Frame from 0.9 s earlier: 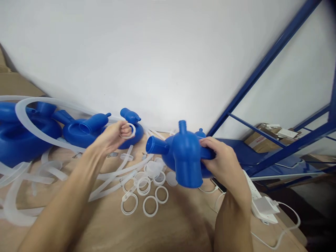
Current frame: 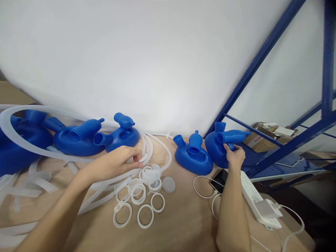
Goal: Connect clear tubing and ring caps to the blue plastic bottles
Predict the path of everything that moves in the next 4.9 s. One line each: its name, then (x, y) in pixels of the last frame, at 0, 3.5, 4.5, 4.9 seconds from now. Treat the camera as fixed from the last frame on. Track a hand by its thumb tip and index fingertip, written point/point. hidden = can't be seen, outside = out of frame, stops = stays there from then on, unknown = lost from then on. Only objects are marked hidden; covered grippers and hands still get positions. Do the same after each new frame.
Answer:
blue plastic bottle with receiver on top: (222, 147) (209, 150) stops
blue plastic bottle: (193, 160) (168, 163) (171, 163) (170, 167)
blue receiver cup with handle: (195, 142) (171, 147) (177, 146) (177, 151)
white plastic ring: (141, 160) hidden (156, 148) (152, 151)
right hand: (224, 144)/(231, 145) (172, 157)/(172, 146) (169, 162)/(171, 144) (170, 161)/(176, 136)

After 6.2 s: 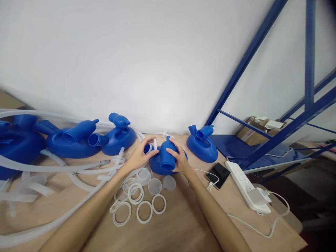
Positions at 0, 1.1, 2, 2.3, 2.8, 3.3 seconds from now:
blue receiver cup with handle: (168, 155) (174, 157) (175, 155) (178, 148) (177, 146) (175, 151)
white plastic ring: (155, 145) (163, 154) (159, 149) (165, 141) (166, 140) (165, 148)
left hand: (158, 150)/(156, 138) (167, 162)/(169, 143) (164, 159)/(165, 134) (148, 169)/(152, 169) (132, 190)/(141, 182) (132, 189)/(139, 188)
right hand: (163, 166)/(163, 149) (165, 175)/(169, 136) (179, 144)/(169, 144) (179, 143)/(174, 139) (179, 140)/(171, 143) (178, 143)/(174, 144)

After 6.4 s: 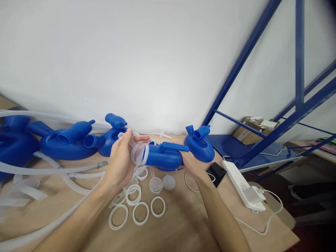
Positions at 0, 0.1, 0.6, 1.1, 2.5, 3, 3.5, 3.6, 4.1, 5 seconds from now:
blue receiver cup with handle: hidden (163, 157) hidden hidden hidden hidden hidden hidden hidden (196, 146)
clear cap with tether loop: (138, 154) (139, 154) (134, 152) (139, 161) (137, 148) hidden hidden hidden hidden (190, 137)
left hand: (136, 126)/(146, 138) (139, 128)/(147, 137) (125, 124)/(148, 133) (121, 142)/(157, 130) (150, 141)/(155, 141) (156, 157)/(160, 159) (157, 155)/(151, 167) (154, 157)/(150, 166) (155, 161)/(152, 169) (155, 189)/(161, 176)

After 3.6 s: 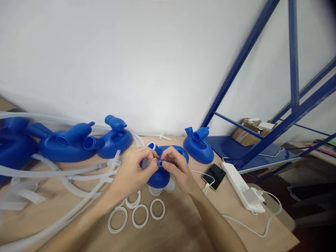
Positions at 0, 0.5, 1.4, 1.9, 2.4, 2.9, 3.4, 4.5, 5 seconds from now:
blue plastic bottle: (179, 153) (179, 153) (179, 153) (179, 153) (179, 153) (164, 161) (156, 160) (161, 161) (164, 161)
blue receiver cup with handle: (159, 175) (157, 177) (195, 148) (195, 153) (191, 154) stops
clear cap with tether loop: hidden hidden (189, 138) (187, 147) (185, 147) (184, 147) stops
clear cap with tether loop: (170, 185) (170, 185) (170, 185) (169, 188) (151, 178) (151, 184) stops
clear corrugated tubing: (45, 174) (45, 174) (45, 174) (45, 174) (45, 174) (41, 174) (35, 174) (25, 164) (32, 161)
left hand: (154, 158)/(149, 168) (154, 163)/(151, 171) (154, 190)/(161, 178) (154, 197)/(161, 186) (152, 185)/(157, 172) (147, 178)/(152, 167) (115, 184)/(118, 170) (100, 118)/(116, 122) (100, 117)/(111, 131)
right hand: (161, 160)/(162, 162) (162, 165)/(164, 165) (196, 137)/(195, 138) (191, 147)/(190, 145) (184, 150)/(183, 146) (168, 159)/(166, 144) (156, 165)/(153, 142) (159, 159)/(158, 148) (159, 159)/(158, 149)

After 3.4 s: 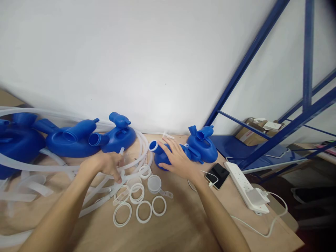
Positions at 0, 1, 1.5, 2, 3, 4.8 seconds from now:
clear corrugated tubing: (45, 168) (36, 158) (42, 156) (50, 158) (56, 137) (173, 190)
left hand: (120, 180)/(122, 167) (106, 115)/(121, 119) (105, 114)/(116, 128) (140, 137)/(125, 122) (154, 148)/(152, 135) (160, 148)/(161, 147)
right hand: (160, 162)/(158, 140) (163, 157)/(162, 146) (162, 157)/(162, 146) (166, 154)/(169, 141) (164, 154)/(167, 142) (162, 147)/(165, 146)

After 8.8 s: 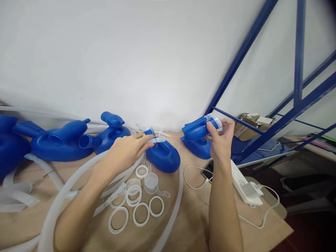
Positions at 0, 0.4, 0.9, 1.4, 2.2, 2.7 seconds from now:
blue receiver cup with handle: (200, 129) (183, 128) (183, 130) (190, 134) (194, 140) (196, 147)
clear cap with tether loop: (216, 122) (203, 125) (205, 126) (213, 129) (220, 135) (225, 144)
clear corrugated tubing: (171, 224) (175, 223) (174, 222) (173, 221) (179, 220) (179, 216)
left hand: (152, 142)/(153, 135) (148, 141)/(152, 132) (148, 141)/(152, 133) (155, 143)/(155, 137) (158, 148)/(162, 144) (161, 148)/(162, 153)
right hand: (207, 122)/(215, 120) (197, 121)/(200, 123) (197, 125)/(196, 118) (210, 132)/(207, 118) (217, 140)/(209, 125) (229, 155)/(211, 133)

